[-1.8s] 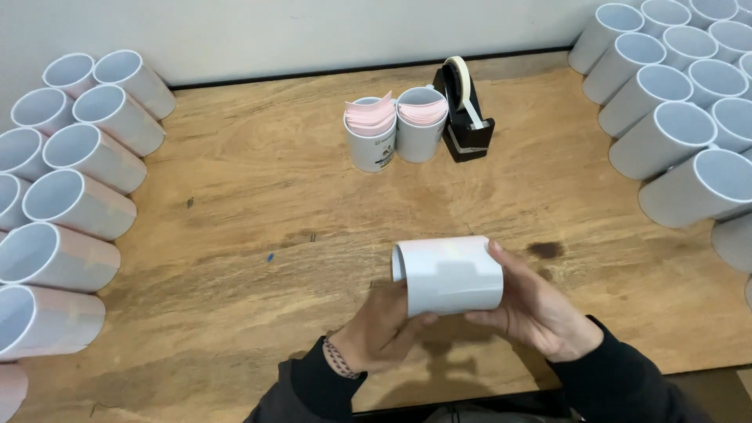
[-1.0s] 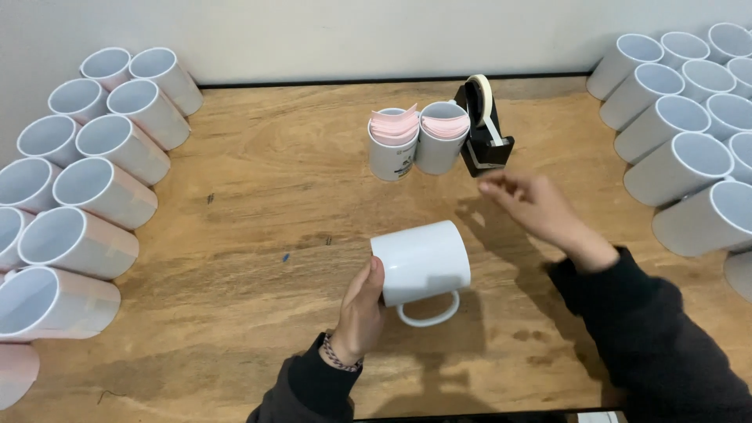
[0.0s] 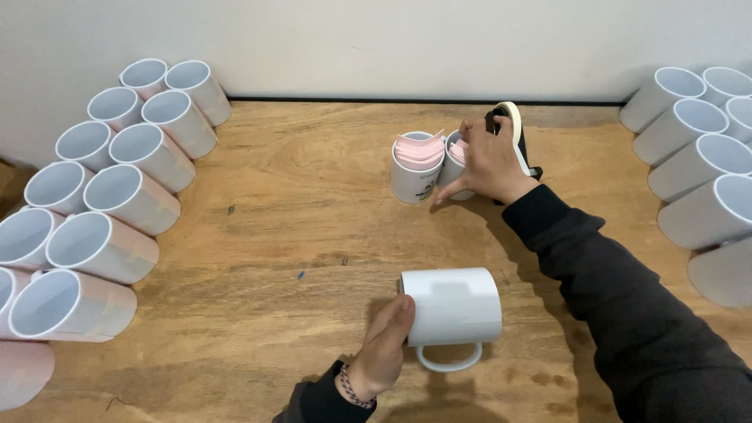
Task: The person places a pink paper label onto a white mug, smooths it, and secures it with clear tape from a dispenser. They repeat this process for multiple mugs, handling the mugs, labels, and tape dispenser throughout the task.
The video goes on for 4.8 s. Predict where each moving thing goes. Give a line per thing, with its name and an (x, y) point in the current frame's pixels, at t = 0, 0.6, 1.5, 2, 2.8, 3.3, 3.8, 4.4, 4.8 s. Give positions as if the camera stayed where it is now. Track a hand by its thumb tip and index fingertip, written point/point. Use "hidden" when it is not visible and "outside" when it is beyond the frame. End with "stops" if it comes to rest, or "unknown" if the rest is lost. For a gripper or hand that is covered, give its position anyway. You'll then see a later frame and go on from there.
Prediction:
left hand: (406, 298)/(445, 290) (409, 302)/(446, 299) (413, 305)/(443, 308) (414, 306)/(444, 309) (416, 305)/(442, 313) (417, 305)/(442, 314) (417, 307)/(445, 309) stops
right hand: (439, 210)/(470, 139) (463, 137)/(469, 152) (466, 133)/(496, 151) (473, 135)/(478, 150) (474, 138)/(478, 150) (472, 136)/(472, 148) (473, 136)/(474, 148) (473, 137)/(470, 145) (474, 136)/(468, 144)

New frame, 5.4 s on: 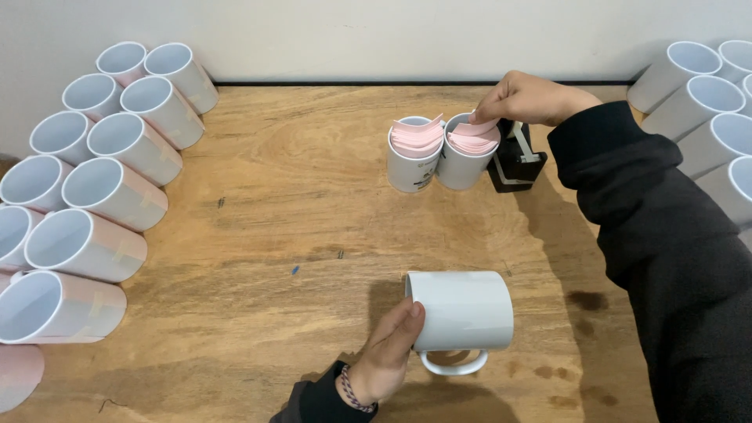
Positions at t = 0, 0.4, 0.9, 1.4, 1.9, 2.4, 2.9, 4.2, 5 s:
white mug: (459, 310) (460, 310) (459, 311) (459, 312) (459, 312) (459, 312) (458, 312) (458, 315) (478, 328)
pink paper label: (475, 128) (474, 128) (471, 120) (470, 118) (473, 111) (470, 115) (471, 117) (462, 316) (483, 334)
left hand: (416, 305)/(447, 305) (415, 306)/(447, 303) (414, 308)/(446, 300) (416, 309)/(447, 297) (415, 308)/(450, 303) (417, 307)/(448, 304) (417, 307)/(448, 303) (441, 328)/(448, 297) (461, 347)/(462, 305)
right hand: (472, 120)/(470, 130) (468, 120)/(466, 131) (469, 100)/(470, 109) (473, 113)/(457, 109) (475, 86)/(472, 84) (489, 111)/(473, 114) (478, 94)/(479, 96) (484, 349)/(471, 283) (507, 371)/(516, 311)

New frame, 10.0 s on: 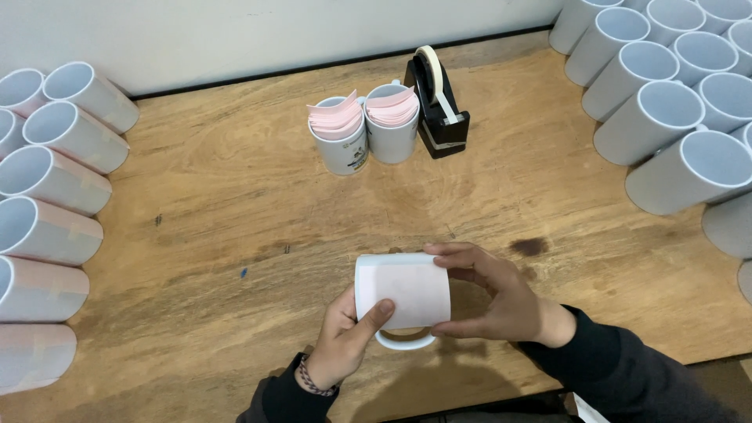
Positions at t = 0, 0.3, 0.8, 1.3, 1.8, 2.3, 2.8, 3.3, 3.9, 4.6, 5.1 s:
white mug: (403, 291) (403, 291) (404, 291) (403, 291) (390, 283) (381, 283) stops
pink paper label: (412, 296) (413, 296) (413, 296) (411, 294) (400, 287) (389, 287) stops
left hand: (387, 303)/(396, 274) (387, 301)/(396, 274) (386, 302)/(397, 275) (389, 301)/(395, 275) (377, 295)/(387, 271) (364, 293)/(370, 262) (367, 294)/(373, 264) stops
right hand: (438, 333)/(436, 264) (435, 331)/(433, 265) (434, 332)/(434, 266) (435, 327)/(431, 265) (455, 306)/(440, 226) (431, 312)/(410, 256) (426, 312)/(409, 246) (427, 312)/(408, 248) (459, 107)/(452, 117) (457, 115)/(457, 120) (451, 130)/(448, 139)

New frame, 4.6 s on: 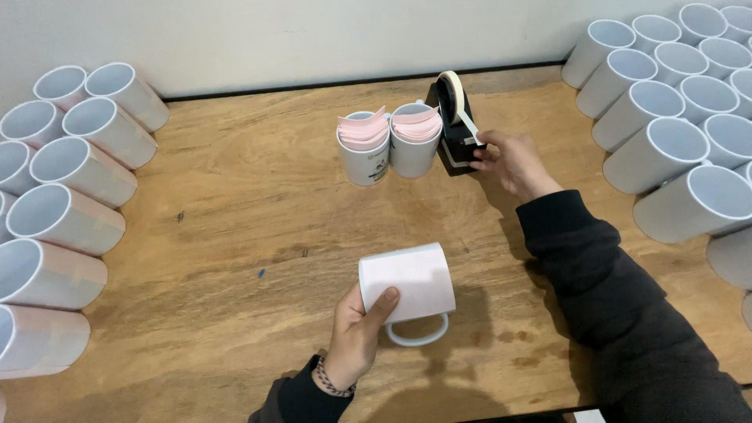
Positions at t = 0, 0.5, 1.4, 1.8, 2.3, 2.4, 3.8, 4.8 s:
piece of clear tape: (478, 139) (472, 150) (461, 183) (430, 330) (412, 315) (412, 313) (409, 314) hidden
right hand: (480, 132)/(479, 137) (473, 146)/(470, 154) (465, 186)/(463, 190) (440, 336)/(480, 269) (422, 318)/(440, 300) (421, 316)/(423, 318) (411, 316)/(464, 268) (452, 319)/(447, 265)

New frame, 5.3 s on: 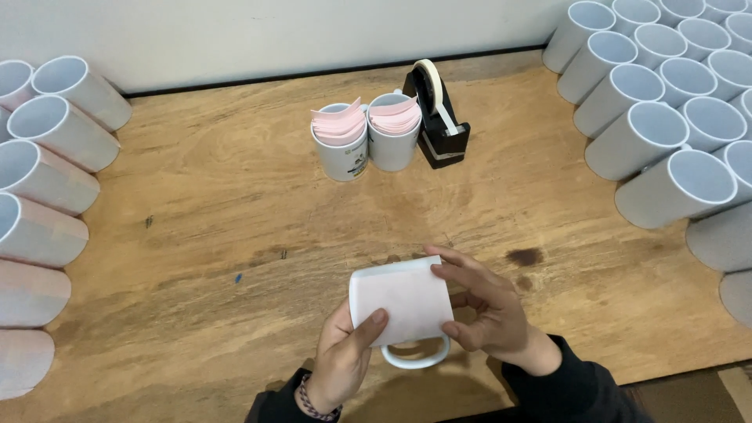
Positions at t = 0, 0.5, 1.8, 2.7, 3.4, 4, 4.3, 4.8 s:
pink paper label: (407, 304) (409, 306) (410, 308) (405, 322) (399, 314) (404, 317) (408, 326) (413, 330)
left hand: (380, 311)/(391, 279) (382, 314)/(391, 283) (387, 319)/(392, 285) (384, 310)/(396, 296) (380, 302)/(393, 290) (384, 303)/(396, 294) (388, 320)/(400, 314) (397, 327)/(405, 314)
right hand: (443, 326)/(434, 269) (448, 321)/(436, 265) (453, 328)/(440, 277) (438, 335)/(427, 290) (403, 348)/(413, 274) (406, 348)/(418, 277) (433, 339)/(437, 263) (447, 320)/(450, 268)

